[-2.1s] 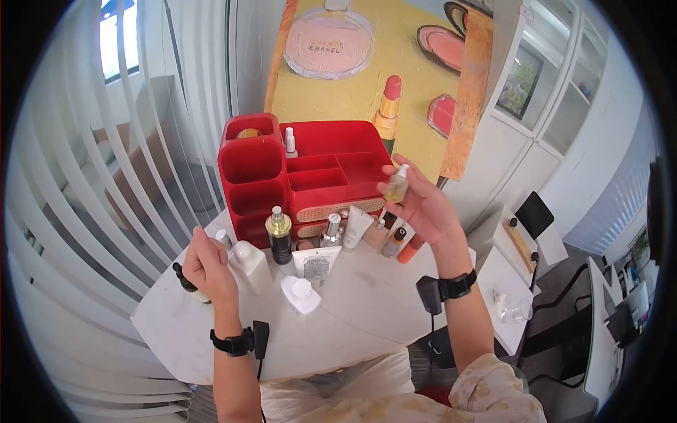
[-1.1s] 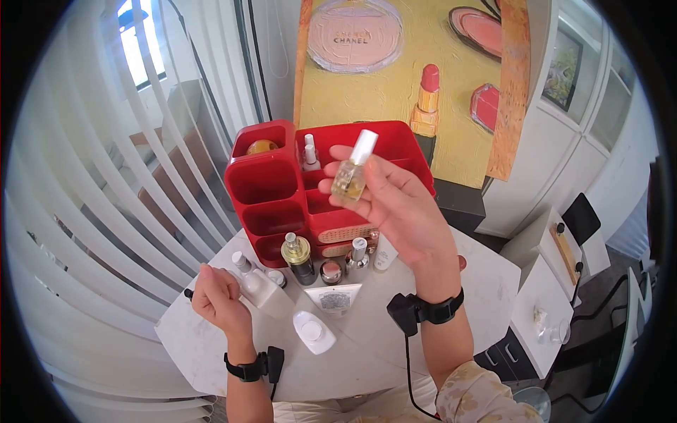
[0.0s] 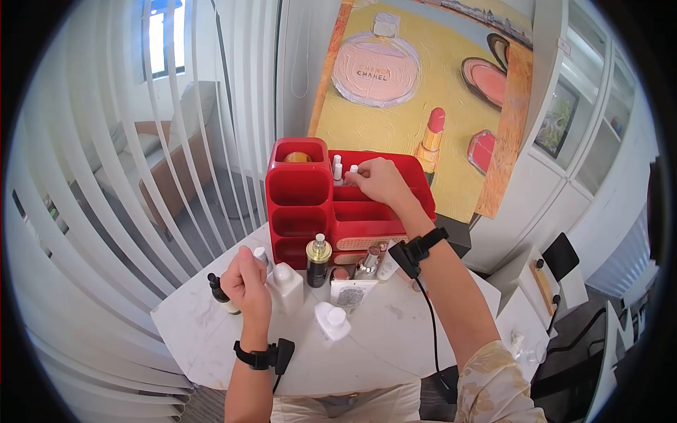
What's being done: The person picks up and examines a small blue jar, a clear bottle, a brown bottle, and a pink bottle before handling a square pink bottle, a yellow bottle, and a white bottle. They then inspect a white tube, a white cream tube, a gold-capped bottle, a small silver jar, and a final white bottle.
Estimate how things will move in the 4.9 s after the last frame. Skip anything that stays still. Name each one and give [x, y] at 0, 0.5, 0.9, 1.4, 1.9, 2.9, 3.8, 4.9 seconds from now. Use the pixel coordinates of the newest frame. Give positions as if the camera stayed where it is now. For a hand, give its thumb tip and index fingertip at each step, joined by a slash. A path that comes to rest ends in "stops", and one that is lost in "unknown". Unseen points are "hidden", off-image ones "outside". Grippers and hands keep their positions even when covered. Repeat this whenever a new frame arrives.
pink nail polish bottle with white cap: hidden hidden hidden [434, 268] [434, 268] [440, 267] [459, 229] [405, 178]
right hand: [348, 176]/[357, 180] [353, 177]/[358, 172] [360, 172]/[362, 166] [461, 223]/[461, 214] [478, 250]/[454, 258] [464, 233]/[432, 263] [471, 222]/[450, 217] [417, 184]/[394, 165]

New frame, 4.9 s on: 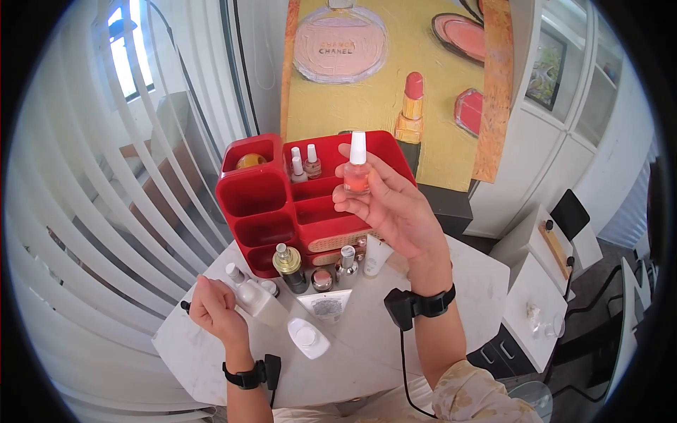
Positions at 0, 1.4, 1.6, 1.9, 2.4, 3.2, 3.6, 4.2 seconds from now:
pink nail polish bottle with white cap: [358, 168] [356, 179] [354, 179] [350, 175] [321, 162] [314, 168] stops
right hand: [375, 172]/[347, 151] [344, 197]/[342, 167] [346, 191]/[346, 168] [342, 184]/[349, 164] [316, 169]/[330, 159] [321, 170]/[324, 156] [395, 182]/[392, 168] [433, 278]/[438, 256]

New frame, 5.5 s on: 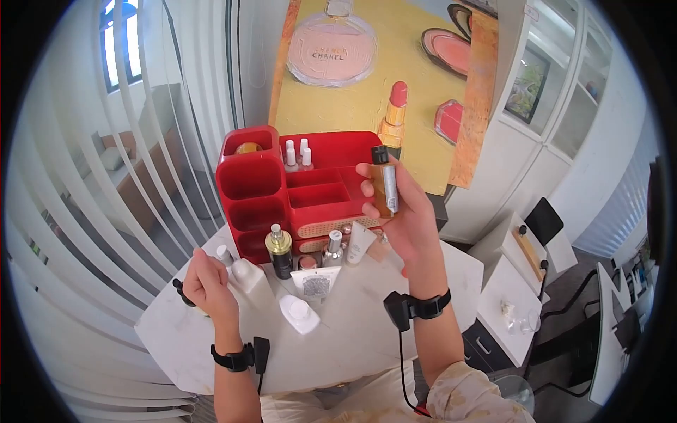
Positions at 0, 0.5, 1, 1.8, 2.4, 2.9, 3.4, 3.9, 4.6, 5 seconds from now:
amber oil bottle with black cap and grey label: [384, 184] [389, 168] [391, 169] [380, 145] [339, 143] [317, 148] [317, 142] stops
dark brown bottle with black cap: [391, 232] [391, 232] [391, 232] [391, 232] [391, 232] [391, 232] [391, 232] [396, 228] [427, 172] [351, 142]
right hand: [405, 165]/[379, 153] [410, 142]/[369, 149] [410, 144]/[367, 157] [391, 144]/[375, 134] [337, 151]/[347, 136] [319, 157]/[327, 143] [364, 145]/[371, 133] [398, 234]/[397, 215] [430, 164]/[440, 156] [353, 143]/[362, 126]

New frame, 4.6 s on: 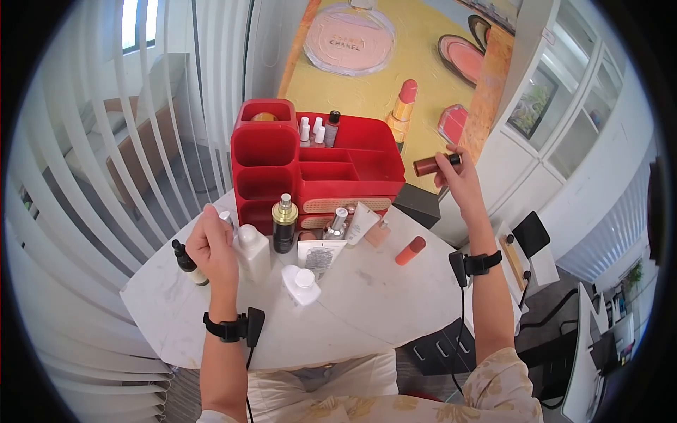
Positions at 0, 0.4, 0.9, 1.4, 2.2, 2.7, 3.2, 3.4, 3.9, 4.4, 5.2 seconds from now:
dark brown bottle with black cap: [435, 164] [370, 125] [337, 133] stops
square pink bottle with silver nozzle: [377, 234] [377, 234] [377, 234] [377, 234] [377, 234] [381, 231] [401, 184] [372, 173] [339, 165] [363, 158] [395, 121]
left hand: [207, 209]/[221, 241] [206, 209]/[222, 240] [205, 209]/[220, 241] [204, 209]/[220, 241] [206, 209]/[222, 239] [205, 209]/[222, 239] [204, 204]/[217, 240] [237, 179]/[238, 220] [335, 173]/[334, 144] [363, 186]/[349, 141] [236, 150]/[239, 135]
right hand: [438, 157]/[446, 152] [370, 126]/[380, 113] [333, 140]/[342, 125] [337, 134]/[350, 125] [384, 240]/[382, 239] [385, 236]/[393, 235] [406, 189]/[412, 159] [382, 182]/[388, 131] [358, 171]/[358, 119] [367, 168]/[361, 128] [398, 129]/[405, 110]

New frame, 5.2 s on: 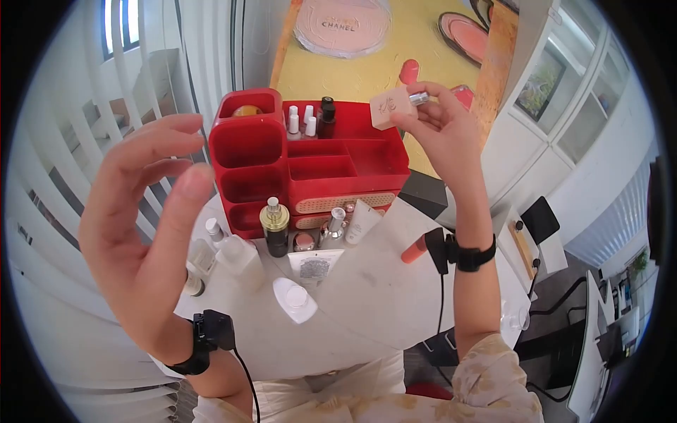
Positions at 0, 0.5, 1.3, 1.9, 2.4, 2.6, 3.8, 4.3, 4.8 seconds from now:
square pink bottle with silver nozzle: [395, 107] [347, 122] [339, 123] stops
coral cosmetic tube with brown cap: [414, 251] [414, 251] [414, 251] [416, 248] [370, 125] [356, 121] [354, 114] stops
left hand: [181, 171]/[185, 150] [127, 168]/[138, 159] [111, 165]/[123, 168] [107, 167]/[122, 167] [113, 168]/[127, 170] [113, 167]/[126, 167] [120, 158]/[132, 164] [102, 159]/[120, 166] [114, 156]/[131, 163]
right hand: [398, 116]/[407, 93] [346, 114]/[353, 108] [388, 124]/[391, 114] [424, 252]/[425, 237] [379, 123]/[386, 103] [358, 119]/[365, 103] [349, 111]/[356, 96] [369, 118]/[376, 96] [338, 225]/[339, 209]

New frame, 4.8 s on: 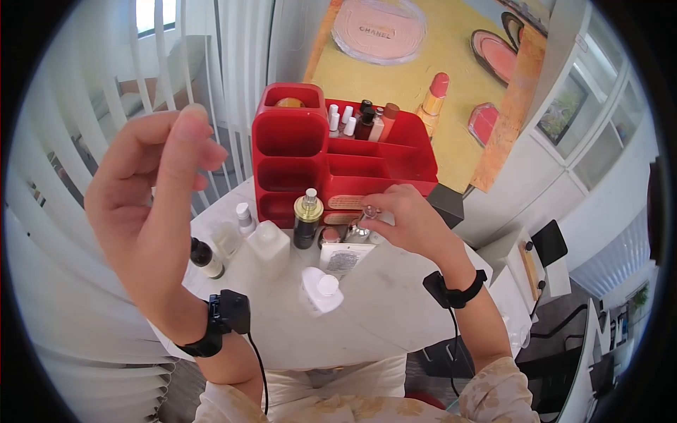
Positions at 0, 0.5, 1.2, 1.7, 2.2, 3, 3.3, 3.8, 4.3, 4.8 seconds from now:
glass dropper bottle with silver collar: [360, 227] [371, 220] [420, 118] [410, 121] [404, 120] [382, 117] [382, 117] [382, 117] [382, 117] hidden
small white bottle with white cap: [245, 219] [245, 219] [245, 219] [245, 219] [245, 219] [245, 219] [245, 219] [248, 221] [250, 169] [411, 104]
left hand: [185, 116]/[198, 129] [187, 120]/[192, 127] [177, 121]/[186, 128] [189, 119]/[195, 126] [143, 122]/[157, 128] [124, 129]/[138, 126] [114, 133]/[129, 130] [113, 130]/[130, 130] [122, 124]/[138, 132] [134, 128]/[149, 135]
right hand: [369, 223]/[371, 207] [387, 213]/[390, 199] [433, 106]/[435, 96] [416, 105]/[417, 97] [414, 103]/[420, 81] [219, 196]/[241, 204] [201, 205]/[244, 215] [212, 203]/[244, 221] [257, 166]/[248, 158] [416, 90]/[424, 78]

